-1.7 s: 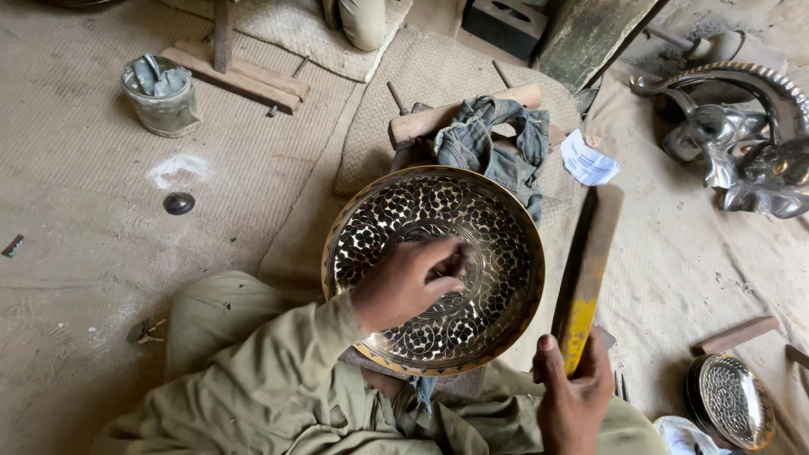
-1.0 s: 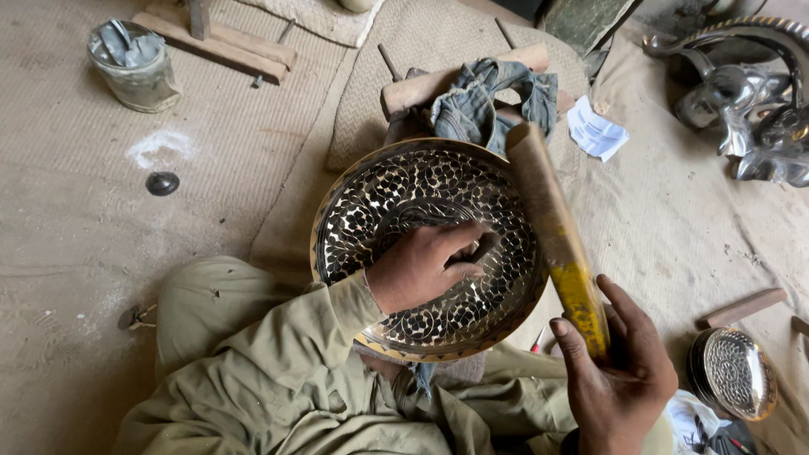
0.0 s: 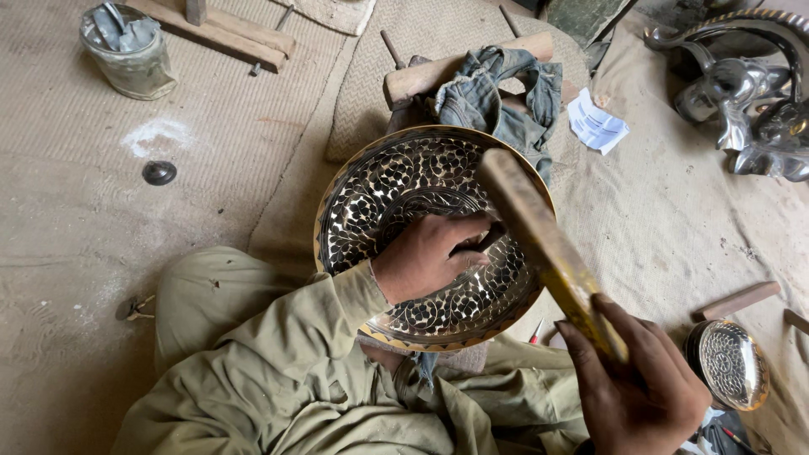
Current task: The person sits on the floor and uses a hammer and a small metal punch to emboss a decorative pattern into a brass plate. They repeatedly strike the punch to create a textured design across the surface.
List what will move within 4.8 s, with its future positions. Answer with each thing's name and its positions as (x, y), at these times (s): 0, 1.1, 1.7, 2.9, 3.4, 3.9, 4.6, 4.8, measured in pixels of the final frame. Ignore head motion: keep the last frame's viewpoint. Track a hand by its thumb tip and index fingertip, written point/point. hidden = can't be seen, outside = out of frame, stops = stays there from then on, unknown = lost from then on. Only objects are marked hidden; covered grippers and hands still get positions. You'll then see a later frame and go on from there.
wooden mallet stick with yellow handle: (552, 253) (573, 245) (566, 252) (545, 258) (550, 253) (589, 253) (546, 253) (541, 255)
small dark metal punch: (483, 240) (485, 240) (485, 241) (484, 244) (487, 243) (467, 225) (479, 234) (478, 235)
left hand: (489, 263)/(499, 231) (490, 261)/(505, 224) (492, 260)/(503, 230) (487, 262)/(504, 229) (488, 263)/(503, 238) (479, 248)/(484, 219) (483, 258)/(494, 214) (482, 255)/(495, 214)
right hand: (566, 329)/(603, 300) (573, 326)/(611, 301) (575, 322)/(610, 304) (562, 326)/(597, 303) (563, 325)/(598, 307) (587, 332)/(631, 316) (570, 326)/(604, 303) (564, 323)/(598, 301)

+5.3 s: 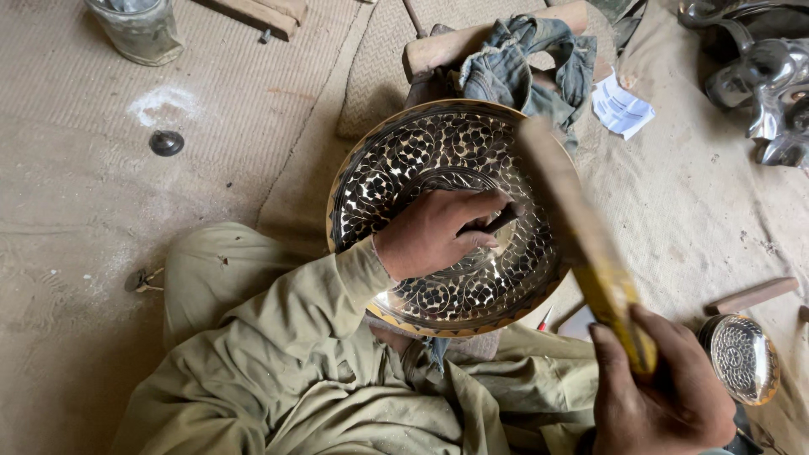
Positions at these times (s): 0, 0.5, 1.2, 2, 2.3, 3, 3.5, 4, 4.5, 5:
wooden mallet stick with yellow handle: (585, 243) (616, 237) (584, 232) (558, 238) (566, 238) (575, 242) (625, 229) (661, 228) (559, 235) (561, 230)
right hand: (593, 317)/(629, 300) (610, 320)/(644, 312) (590, 318)/(626, 305) (584, 315)/(616, 304) (595, 318)/(636, 302) (595, 323)/(623, 317) (609, 316)/(640, 305) (614, 319)/(649, 312) (592, 314)/(626, 306) (573, 310)/(602, 301)

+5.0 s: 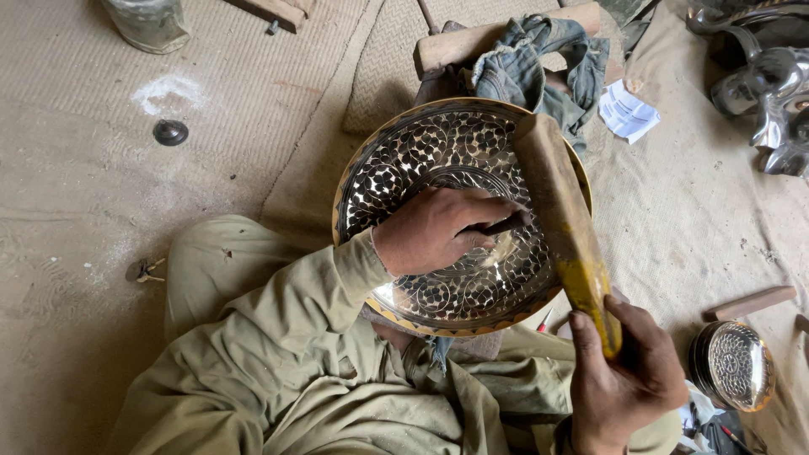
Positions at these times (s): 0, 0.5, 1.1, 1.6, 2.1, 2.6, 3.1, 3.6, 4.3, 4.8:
wooden mallet stick with yellow handle: (569, 233) (561, 230) (565, 237) (554, 245) (579, 239) (610, 235) (574, 233) (557, 235) (549, 233) (561, 232)
small dark metal punch: (506, 225) (505, 226) (494, 222) (490, 221) (496, 219) (495, 220) (495, 223) (496, 223) (496, 228) (478, 221)
left hand: (489, 243)/(524, 211) (488, 242)/(516, 219) (489, 246)/(505, 213) (491, 243)/(506, 210) (488, 242)/(509, 206) (486, 243)/(510, 206) (483, 242)/(508, 213) (482, 244)/(509, 212) (481, 244)/(515, 222) (471, 240)/(487, 208)
right hand: (578, 313)/(607, 305) (574, 310)/(603, 300) (582, 315)/(615, 309) (580, 323)/(612, 305) (595, 322)/(621, 317) (596, 323)/(629, 316) (584, 313)/(619, 304) (567, 314)/(596, 305) (561, 313)/(589, 302) (578, 312)/(612, 301)

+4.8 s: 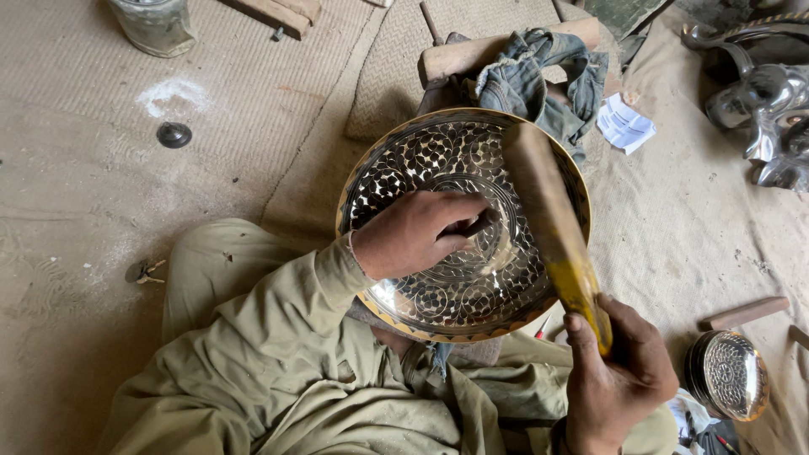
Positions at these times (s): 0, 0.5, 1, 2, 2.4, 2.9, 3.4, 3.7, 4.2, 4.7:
wooden mallet stick with yellow handle: (557, 236) (538, 247) (561, 241) (538, 238) (538, 235) (530, 237) (563, 238) (548, 237) (554, 236) (527, 236)
right hand: (576, 314)/(608, 303) (567, 322)/(592, 309) (577, 319)/(600, 306) (557, 315)/(582, 302) (550, 313)/(573, 301) (546, 313)/(572, 303) (570, 318)/(595, 310) (570, 317)/(598, 310) (568, 316)/(598, 307) (543, 313)/(568, 306)

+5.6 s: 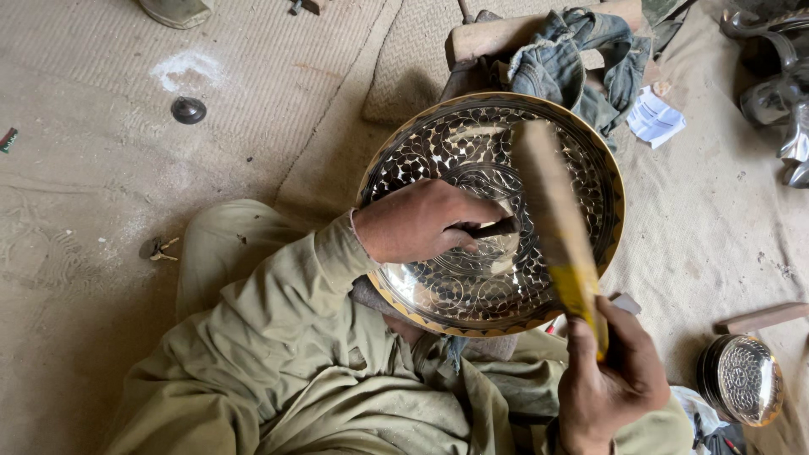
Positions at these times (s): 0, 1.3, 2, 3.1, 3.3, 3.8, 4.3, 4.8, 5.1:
wooden mallet stick with yellow handle: (561, 238) (543, 237) (546, 237) (593, 242) (585, 243) (582, 246) (590, 254) (617, 251) (604, 248)
small dark metal punch: (496, 229) (490, 226) (490, 223) (518, 245) (523, 240) stops
left hand: (481, 252)/(513, 228) (480, 250)/(506, 221) (483, 247)/(503, 222) (517, 264)/(534, 236) (515, 264)/(538, 229) stops
right hand: (575, 315)/(599, 303) (578, 320)/(601, 312) (569, 316)/(592, 303) (618, 330)/(652, 310) (616, 325)/(653, 306) (614, 327)/(638, 321) (616, 327)/(639, 319) (627, 339)/(647, 332) (625, 325)/(646, 319)

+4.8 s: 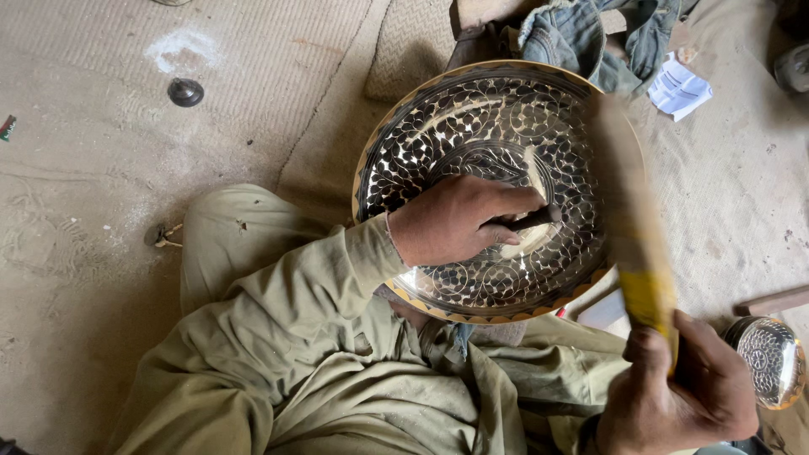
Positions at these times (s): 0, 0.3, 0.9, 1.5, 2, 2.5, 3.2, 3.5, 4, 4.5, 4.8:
wooden mallet stick with yellow handle: (633, 231) (619, 228) (634, 230) (610, 228) (591, 235) (621, 227) (622, 230) (601, 236) (681, 252) (612, 241) (606, 246)
right hand: (641, 325)/(663, 319) (640, 310)/(663, 304) (639, 327)/(661, 322) (625, 319)/(650, 313) (613, 315)/(645, 309) (645, 318)/(682, 315) (637, 318)/(667, 312) (626, 317)/(656, 311) (677, 352)/(705, 340) (621, 330)/(654, 314) (613, 330)/(644, 317)

